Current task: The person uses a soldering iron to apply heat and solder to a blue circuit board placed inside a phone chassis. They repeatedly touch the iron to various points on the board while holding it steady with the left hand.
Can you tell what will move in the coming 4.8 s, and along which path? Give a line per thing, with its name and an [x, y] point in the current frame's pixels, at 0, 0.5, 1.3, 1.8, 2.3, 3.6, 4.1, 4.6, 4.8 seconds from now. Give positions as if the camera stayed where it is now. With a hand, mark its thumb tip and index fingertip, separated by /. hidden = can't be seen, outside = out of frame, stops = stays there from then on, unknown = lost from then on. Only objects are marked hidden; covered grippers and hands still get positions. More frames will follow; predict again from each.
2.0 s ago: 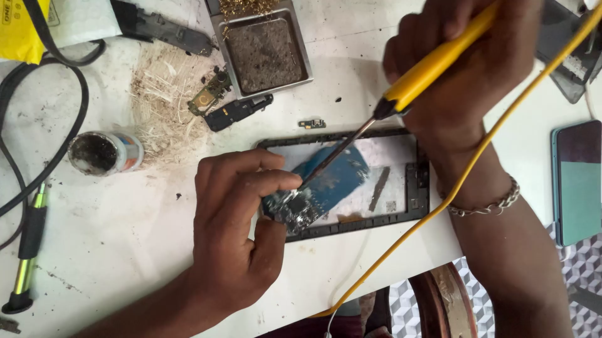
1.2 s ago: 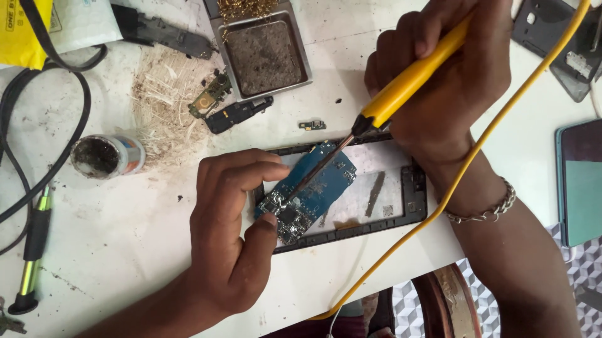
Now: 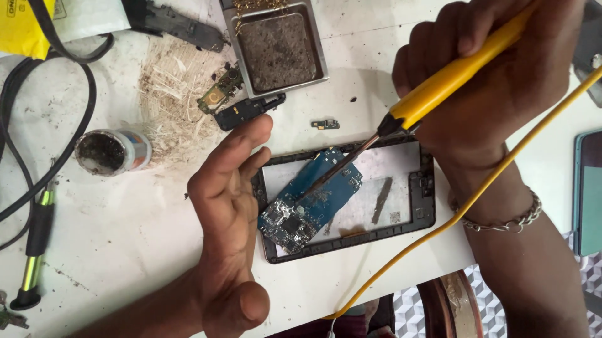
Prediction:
yellow soldering iron: [421, 100] [405, 112] [419, 104] [415, 108] [429, 104] [416, 103] [421, 113] [408, 120] [418, 116]
left hand: [247, 286]/[239, 136] [252, 286]/[237, 133] [264, 280]/[251, 140] [271, 277]/[256, 142] [274, 276]/[267, 145] [266, 277]/[269, 152] [240, 280]/[279, 165] [238, 277]/[283, 169] [242, 275]/[285, 167]
right hand: outside/[464, 68] [566, 5]/[453, 83] outside/[463, 85] outside/[460, 80] [577, 2]/[459, 84] outside/[455, 91] [557, 15]/[466, 91] [513, 18]/[455, 92] [548, 10]/[464, 92]

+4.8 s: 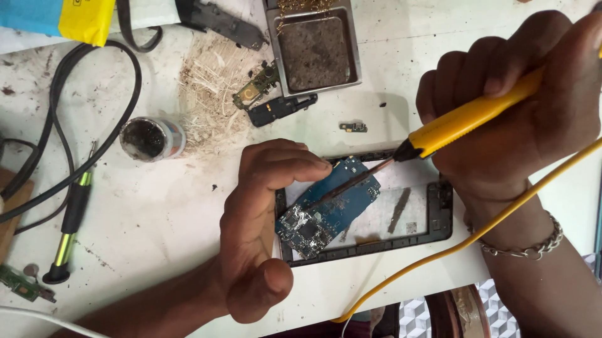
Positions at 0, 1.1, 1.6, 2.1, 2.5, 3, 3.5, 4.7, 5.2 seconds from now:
yellow soldering iron: [450, 125] [436, 127] [445, 126] [432, 127] [440, 126] [439, 125] [434, 126] [441, 127] [444, 128]
left hand: [279, 266]/[315, 166] [299, 249]/[319, 164] [305, 248]/[320, 163] [315, 247]/[321, 163] [313, 248]/[322, 163] [314, 249]/[321, 163] [313, 248]/[322, 163] [309, 245]/[321, 166] [311, 239]/[322, 162]
right hand: [598, 27]/[499, 104] [588, 36]/[490, 110] [599, 35]/[494, 107] [600, 29]/[488, 108] outside/[488, 103] outside/[488, 108] [600, 25]/[481, 107] outside/[488, 105] [601, 34]/[490, 99]

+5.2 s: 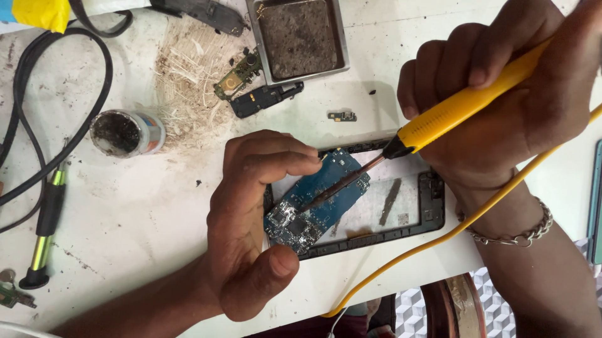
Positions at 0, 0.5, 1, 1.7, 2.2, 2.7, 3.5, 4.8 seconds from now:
yellow soldering iron: [438, 118] [443, 119] [433, 121] [442, 116] [438, 115] [429, 124] [445, 127] [422, 139]
left hand: [294, 249]/[308, 159] [292, 252]/[308, 157] [291, 257]/[308, 158] [294, 254]/[310, 158] [293, 251]/[310, 156] [291, 255]/[310, 159] [278, 267]/[300, 164] outside/[296, 298]
right hand: outside/[487, 86] [547, 28]/[484, 86] [551, 22]/[474, 86] [592, 9]/[487, 88] [600, 7]/[486, 88] [569, 10]/[477, 99] [526, 21]/[504, 81] [456, 41]/[446, 99]

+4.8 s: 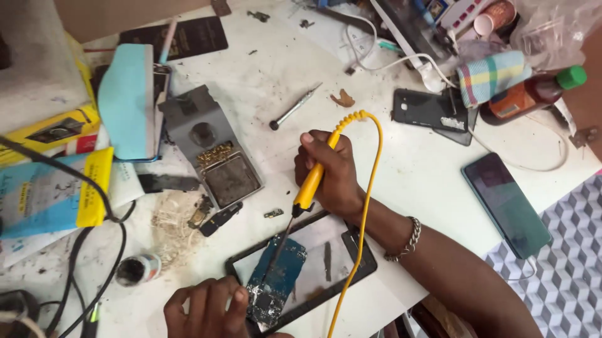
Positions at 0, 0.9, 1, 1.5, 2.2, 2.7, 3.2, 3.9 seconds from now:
yellow soldering iron: [309, 186] [357, 153] [360, 153] [358, 152] [358, 151] [360, 148] [363, 151] [380, 145]
left hand: [285, 326]/[237, 280] [296, 303]/[265, 255] [290, 303]/[259, 242] [248, 277]/[249, 221] [254, 265]/[250, 217] [258, 260]/[241, 212] [258, 265]/[251, 218] [250, 263]/[235, 229]
right hand: [309, 136]/[317, 162] [380, 90]/[371, 127] [387, 89]/[373, 126] [392, 86]/[373, 129] [395, 85]/[373, 130] [408, 80]/[381, 130] [400, 85]/[378, 126] [423, 75]/[395, 121]

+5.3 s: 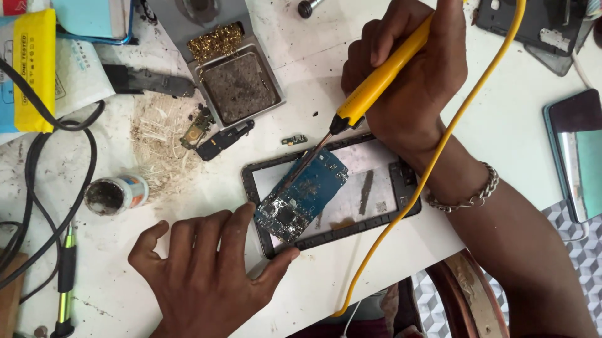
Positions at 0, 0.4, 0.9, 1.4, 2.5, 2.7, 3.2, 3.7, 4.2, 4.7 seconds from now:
blue circuit board: [301, 195] [299, 196] [300, 196] [299, 195] [305, 205] stops
left hand: [292, 244]/[242, 212] [280, 242]/[243, 207] [278, 243]/[243, 205] [273, 246]/[242, 202] [254, 237]/[250, 195] [254, 236]/[249, 193] [253, 237]/[236, 188] stops
right hand: outside/[388, 69] [464, 0]/[387, 76] [471, 1]/[380, 83] outside/[390, 75] outside/[401, 77] [481, 0]/[402, 76] [480, 2]/[402, 75] outside/[400, 77] outside/[402, 75] [477, 6]/[399, 72]

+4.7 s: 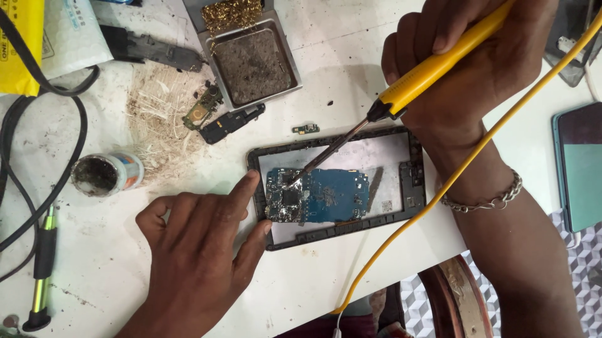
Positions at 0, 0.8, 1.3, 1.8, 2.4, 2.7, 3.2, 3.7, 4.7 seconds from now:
right hand: outside/[445, 54] outside/[448, 50] outside/[451, 45] outside/[452, 44] outside/[452, 42] outside/[452, 42] outside/[454, 41] outside/[463, 47] outside/[445, 51]

